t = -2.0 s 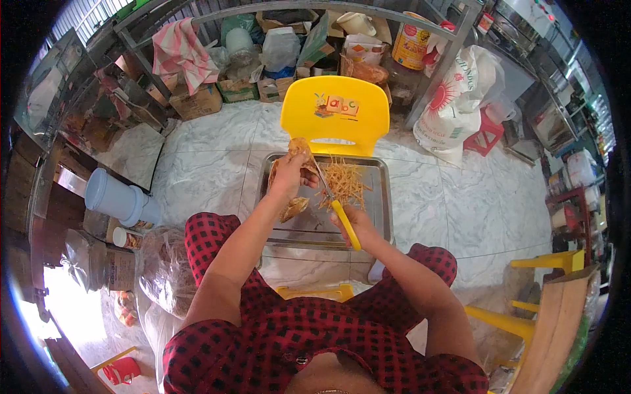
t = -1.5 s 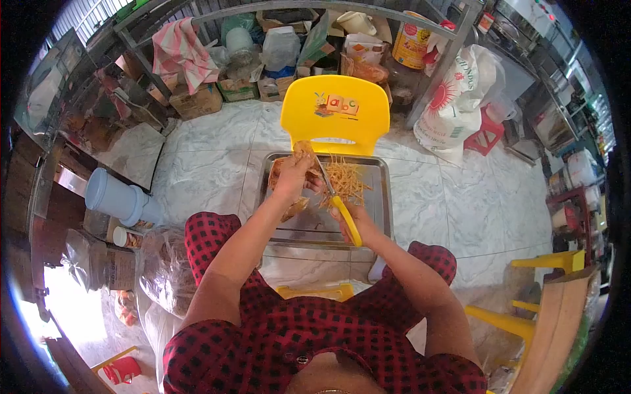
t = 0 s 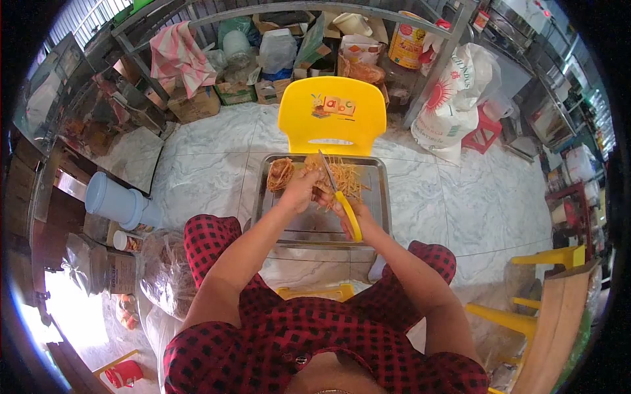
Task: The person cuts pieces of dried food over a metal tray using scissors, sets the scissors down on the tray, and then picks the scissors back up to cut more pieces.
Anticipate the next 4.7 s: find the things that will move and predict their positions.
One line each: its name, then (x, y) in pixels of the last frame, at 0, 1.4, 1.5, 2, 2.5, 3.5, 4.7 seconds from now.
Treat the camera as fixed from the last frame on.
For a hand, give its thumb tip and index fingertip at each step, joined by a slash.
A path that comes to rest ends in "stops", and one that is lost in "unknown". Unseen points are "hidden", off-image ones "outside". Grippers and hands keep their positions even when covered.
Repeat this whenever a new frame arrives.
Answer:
folded orange-brown dried food sheet: (317, 175) (298, 158) (298, 158) (306, 163) (304, 165) (320, 178) (301, 159)
left hand: (321, 172)/(327, 176) (301, 154)/(306, 158) (302, 154)/(307, 158) (310, 161)/(314, 163) (302, 156)/(306, 157) (320, 169)/(325, 172) (297, 148)/(303, 146)
right hand: (336, 204)/(335, 205) (331, 214)/(332, 218) (331, 213)/(332, 218) (331, 211)/(333, 214) (329, 213)/(333, 214) (334, 207)/(335, 214) (329, 214)/(327, 213)

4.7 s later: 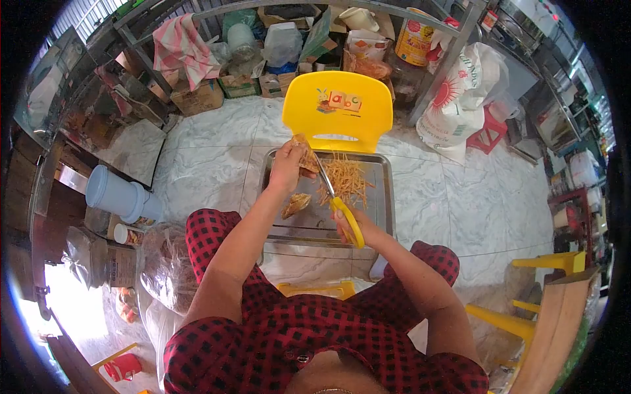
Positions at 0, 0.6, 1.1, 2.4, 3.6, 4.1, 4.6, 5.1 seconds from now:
folded orange-brown dried food sheet: (306, 156) (308, 158) (307, 158) (328, 175) (302, 153) (307, 158) (311, 163) (316, 169)
left hand: (302, 144)/(308, 142) (304, 147)/(309, 146) (305, 148)/(310, 147) (327, 169)/(331, 170) (298, 142)/(303, 142) (304, 146)/(310, 145) (309, 152)/(313, 151) (314, 155)/(319, 156)

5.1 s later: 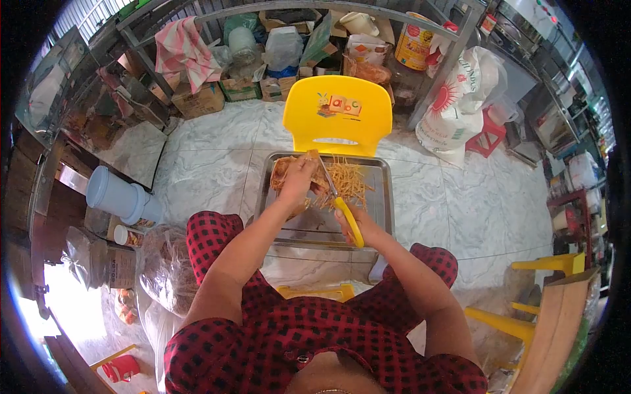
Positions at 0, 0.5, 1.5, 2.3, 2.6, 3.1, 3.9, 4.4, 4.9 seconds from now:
folded orange-brown dried food sheet: (317, 171) (321, 176) (304, 158) (306, 161) (305, 160) (310, 165) (316, 171) (325, 176) (332, 185)
left hand: (314, 158)/(320, 159) (320, 167)/(324, 166) (301, 146)/(306, 146) (304, 150)/(308, 147) (300, 150)/(305, 149) (307, 155)/(311, 153) (313, 161)/(316, 160) (324, 170)/(328, 168) (333, 178)/(337, 181)

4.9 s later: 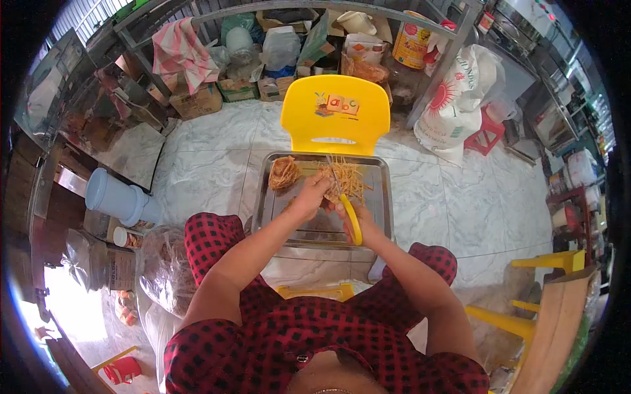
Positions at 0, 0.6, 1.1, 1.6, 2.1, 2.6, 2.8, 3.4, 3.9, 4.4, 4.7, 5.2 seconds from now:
folded orange-brown dried food sheet: (330, 184) (300, 156) (303, 159) (308, 164) (311, 166) (317, 171) (314, 171) (320, 177) (329, 183) (322, 182) stops
left hand: (331, 178)/(335, 181) (297, 146)/(302, 144) (301, 150)/(305, 148) (304, 155)/(307, 153) (309, 159)/(312, 156) (315, 161)/(320, 161) (310, 156)/(313, 156) (313, 160)/(315, 163) (326, 172)/(329, 177) (319, 165)/(321, 171) stops

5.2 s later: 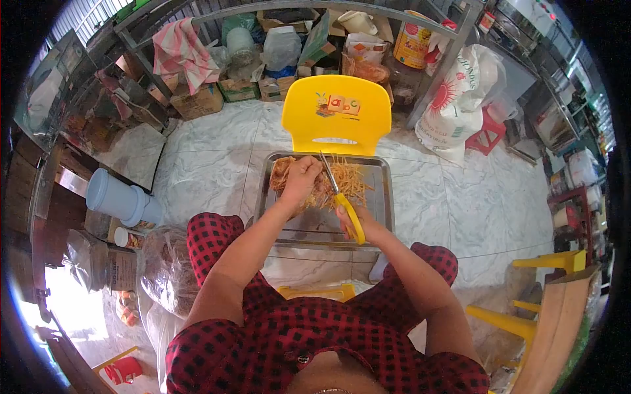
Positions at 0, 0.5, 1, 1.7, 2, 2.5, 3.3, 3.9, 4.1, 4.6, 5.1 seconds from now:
yellow-handled scissors: (340, 197) (341, 198) (340, 198) (342, 198) (340, 199) (359, 177) (352, 165) (340, 198) stops
folded orange-brown dried food sheet: (321, 182) (321, 182) (319, 180) (321, 181) (316, 183) (330, 184) (333, 174) (306, 148) (306, 149) (306, 151) (309, 154)
left hand: (318, 164)/(320, 169) (319, 165)/(321, 170) (318, 162)/(319, 167) (320, 163)/(322, 170) (314, 165)/(316, 166) (324, 167)/(325, 166) (329, 168)/(332, 175) (300, 145)/(304, 148) (298, 141)/(305, 146) (300, 142)/(305, 147) (302, 144)/(307, 149)
right hand: (336, 208)/(335, 209) (337, 208)/(336, 209) (337, 208)/(336, 211) (338, 206)/(338, 214) (337, 207)/(338, 216) (338, 197)/(345, 189) (340, 187)/(346, 175) (337, 214)/(337, 213) stops

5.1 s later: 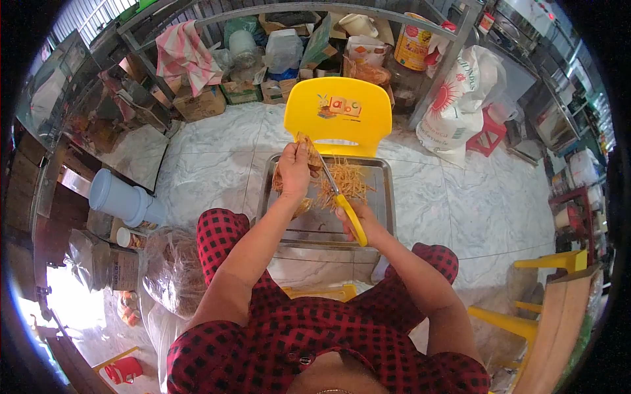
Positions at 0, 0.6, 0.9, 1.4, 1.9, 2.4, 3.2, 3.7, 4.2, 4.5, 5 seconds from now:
folded orange-brown dried food sheet: (311, 155) (315, 161) (316, 161) (322, 168) (311, 161) (305, 155) (308, 158) (315, 164) (319, 168) (325, 170) (317, 164)
left hand: (304, 145)/(309, 149) (310, 151)/(314, 156) (309, 151)/(313, 156) (319, 158)/(321, 163) (306, 150)/(310, 157) (297, 144)/(303, 150) (303, 147)/(307, 153) (311, 154)/(314, 159) (315, 159)/(318, 163) (321, 163)/(323, 170) (315, 154)/(318, 161)

